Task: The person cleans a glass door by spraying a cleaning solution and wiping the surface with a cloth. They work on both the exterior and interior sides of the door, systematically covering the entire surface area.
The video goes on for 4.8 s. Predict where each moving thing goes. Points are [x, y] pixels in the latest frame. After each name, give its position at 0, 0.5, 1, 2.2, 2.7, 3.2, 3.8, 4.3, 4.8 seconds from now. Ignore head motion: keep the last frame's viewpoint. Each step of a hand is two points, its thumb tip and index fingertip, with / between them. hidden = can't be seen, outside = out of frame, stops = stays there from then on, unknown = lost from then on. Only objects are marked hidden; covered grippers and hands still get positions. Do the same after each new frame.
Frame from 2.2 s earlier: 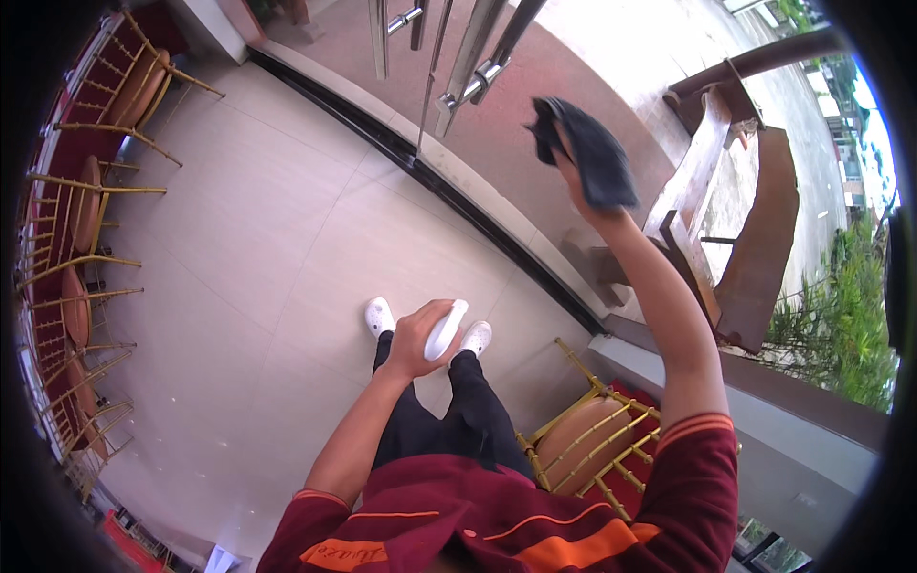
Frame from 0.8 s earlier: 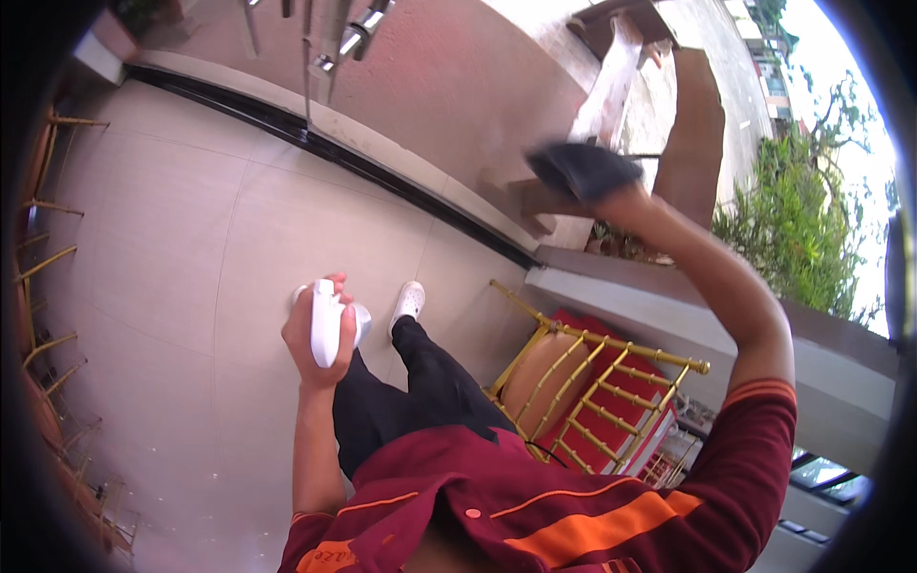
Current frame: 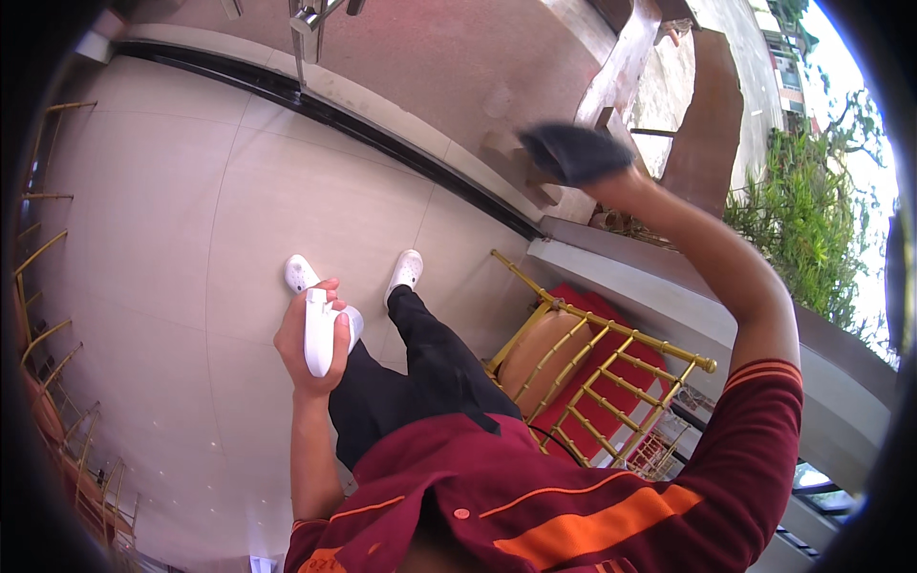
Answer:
dark grey cloth: [576, 152] [562, 161] [442, 68] [356, 59] [488, 157] [371, 48] [423, 114] [510, 174] [456, 50]
white spray bottle: [328, 329] [344, 320] [286, 347] [408, 210] [362, 235] [244, 313] [268, 330] [319, 344] [249, 413]
left hand: [337, 316]/[327, 292] [353, 308]/[344, 287] [291, 334]/[277, 314] [429, 198]/[421, 179] [374, 230]/[358, 213] [228, 301]/[212, 293] [266, 321]/[247, 310] [323, 337]/[304, 327] [248, 398]/[225, 386]
right hand: [555, 165]/[542, 143] [548, 174]/[528, 156] [449, 92]/[433, 86] [339, 75]/[337, 64] [469, 165]/[463, 158] [377, 80]/[375, 73] [413, 126]/[405, 118] [505, 188]/[504, 185] [456, 81]/[441, 64]

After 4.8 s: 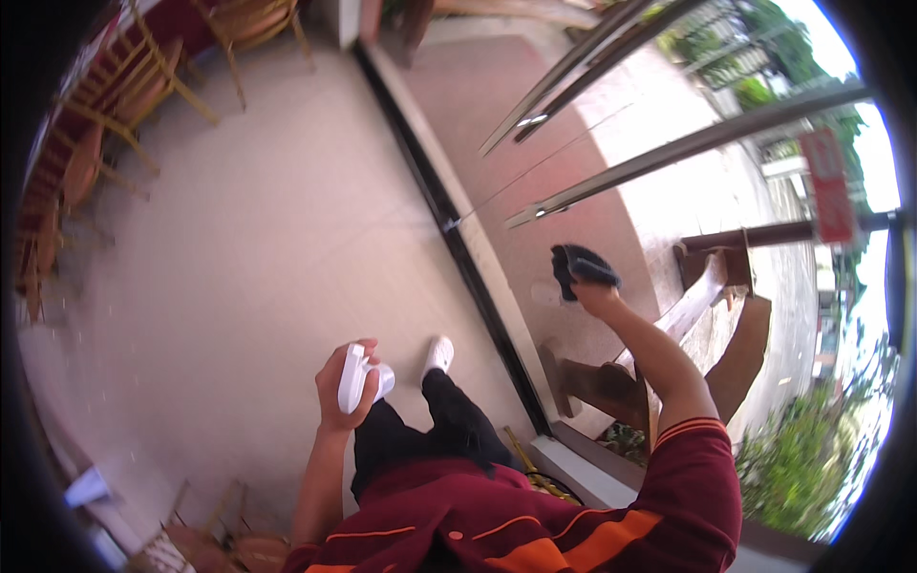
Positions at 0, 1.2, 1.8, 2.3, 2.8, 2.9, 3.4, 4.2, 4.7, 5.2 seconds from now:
dark grey cloth: [582, 269] [570, 335] hidden [692, 119] [733, 83] [728, 86] [552, 182] [659, 98] [452, 207] [564, 26]
white spray bottle: [364, 380] [714, 77] outside outside outside outside outside [261, 2] outside outside
left hand: [372, 371]/[367, 352] [768, 82]/[765, 80] outside outside outside outside outside outside outside outside
right hand: [573, 288]/[568, 273] [581, 346]/[602, 334] unknown

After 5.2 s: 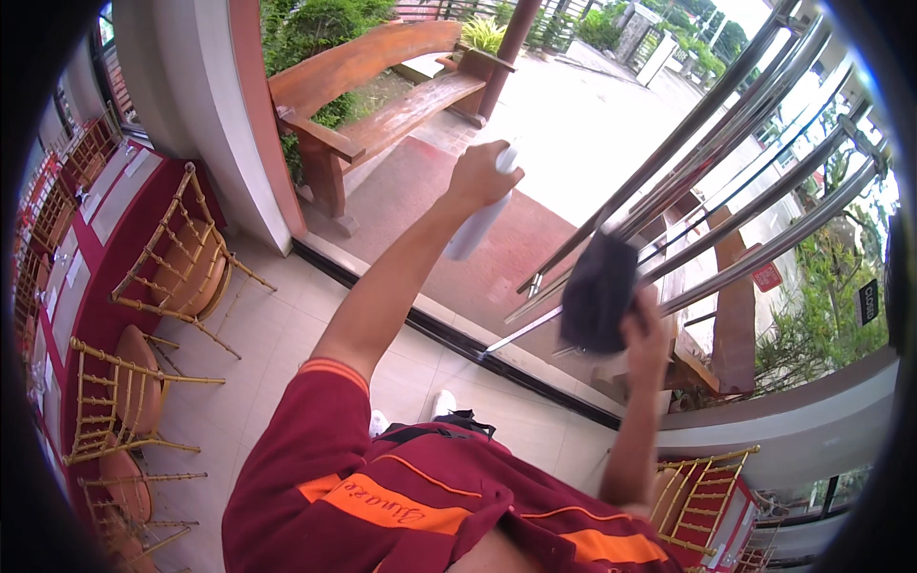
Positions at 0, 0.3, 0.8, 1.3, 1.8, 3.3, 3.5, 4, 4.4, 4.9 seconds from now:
dark grey cloth: [599, 292] [627, 36] [515, 226] [575, 45] [514, 31] [561, 36] [682, 8] [513, 225] outside [435, 37]
white spray bottle: [480, 211] [408, 301] [301, 427] [316, 389] [298, 388] [326, 366] [364, 272] [435, 299] [350, 310] [257, 301]
left hand: [517, 170]/[511, 158] [427, 283]/[427, 265] [299, 407]/[293, 396] [315, 373]/[310, 357] [296, 372]/[291, 361] [331, 349]/[326, 332] [374, 260]/[371, 242] [449, 275]/[446, 255] [358, 288]/[355, 270] [265, 285]/[265, 269]
right hand: [624, 319]/[630, 288] [637, 55]/[641, 16] [504, 232]/[482, 221] [556, 61]/[541, 33] [512, 49]/[489, 31] [557, 54]/[533, 38] [673, 8]/outside [497, 237]/[489, 233] outside [425, 51]/[405, 46]

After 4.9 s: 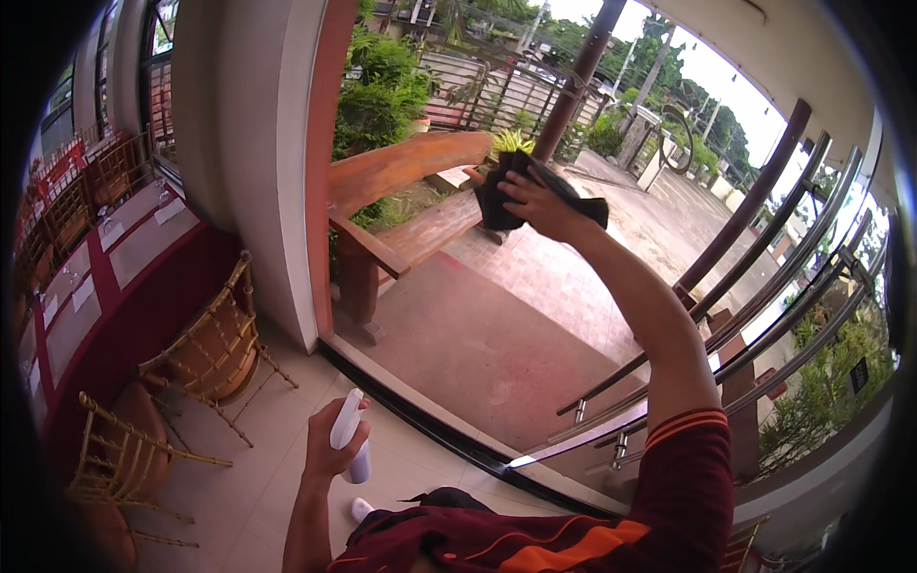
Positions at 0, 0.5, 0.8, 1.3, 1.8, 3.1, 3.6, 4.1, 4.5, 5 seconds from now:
dark grey cloth: [537, 193] [482, 113] [409, 162] outside [402, 218] [372, 108] [408, 251] [420, 77] [406, 336] [371, 165]
white spray bottle: [352, 440] [329, 430] [332, 431] [390, 193] [347, 347] [324, 438] [324, 432] [362, 296] [344, 421] [332, 450]
left hand: [363, 425]/[361, 408] [336, 417]/[330, 402] [335, 416]/[327, 403] [406, 166]/[401, 159] [355, 334]/[348, 320] [325, 429]/[315, 418] [328, 418]/[319, 406] [368, 285]/[361, 281] [349, 413]/[341, 406] [331, 441]/[322, 433]
right hand: [527, 206]/[508, 196] [471, 128]/[459, 109] [401, 177]/[390, 171] outside [395, 226]/[384, 224] [343, 123]/[336, 113] [404, 267]/[396, 266] [350, 127]/[344, 111] [406, 348]/[401, 341] [332, 183]/[325, 175]

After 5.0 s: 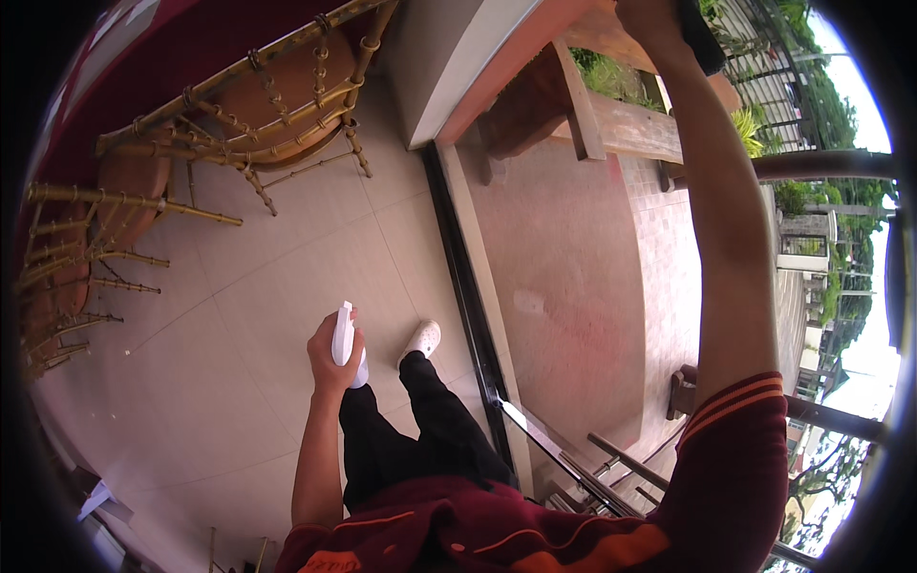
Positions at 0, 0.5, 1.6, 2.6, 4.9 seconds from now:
dark grey cloth: [695, 32] [588, 128] hidden hidden hidden
white spray bottle: [350, 347] [331, 378] [329, 374] [666, 344] [331, 441]
left hand: [356, 333]/[350, 314] [334, 363]/[328, 347] [342, 355]/[345, 336] [716, 339]/[713, 316] [337, 431]/[335, 414]
right hand: outside [569, 142]/[561, 134] unknown

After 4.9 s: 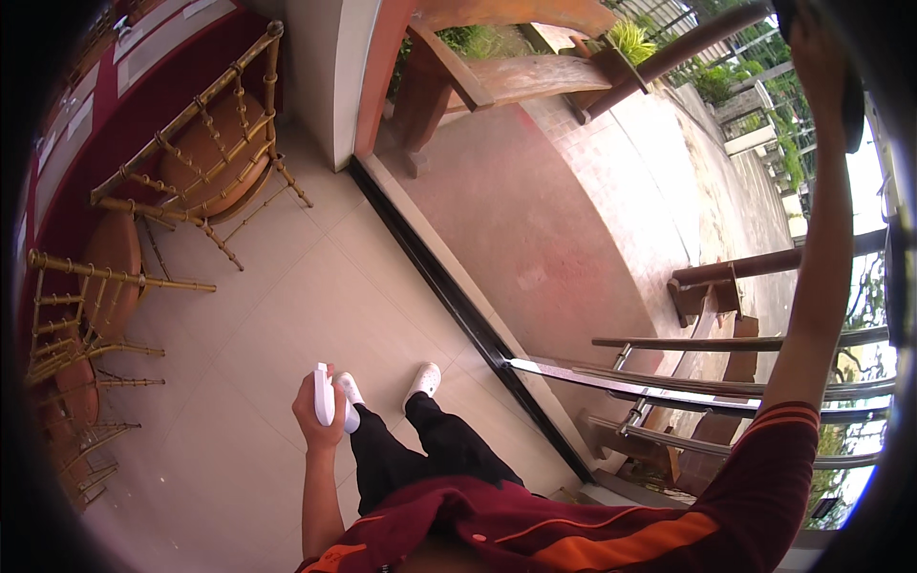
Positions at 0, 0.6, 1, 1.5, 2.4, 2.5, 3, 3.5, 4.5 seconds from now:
dark grey cloth: hidden [799, 152] [688, 209] hidden [843, 251] [823, 226] [749, 193] [750, 163] hidden
white spray bottle: [334, 401] [311, 427] [321, 414] [368, 385] [670, 201] [659, 215] [548, 342] [426, 397] [362, 409]
left hand: [335, 388]/[329, 374] [314, 410]/[307, 390] [325, 394]/[318, 369] [374, 358]/[370, 327] [718, 177]/[709, 164] [704, 197]/[699, 180] [583, 331]/[591, 303] [445, 392]/[448, 365] [374, 396]/[372, 373]

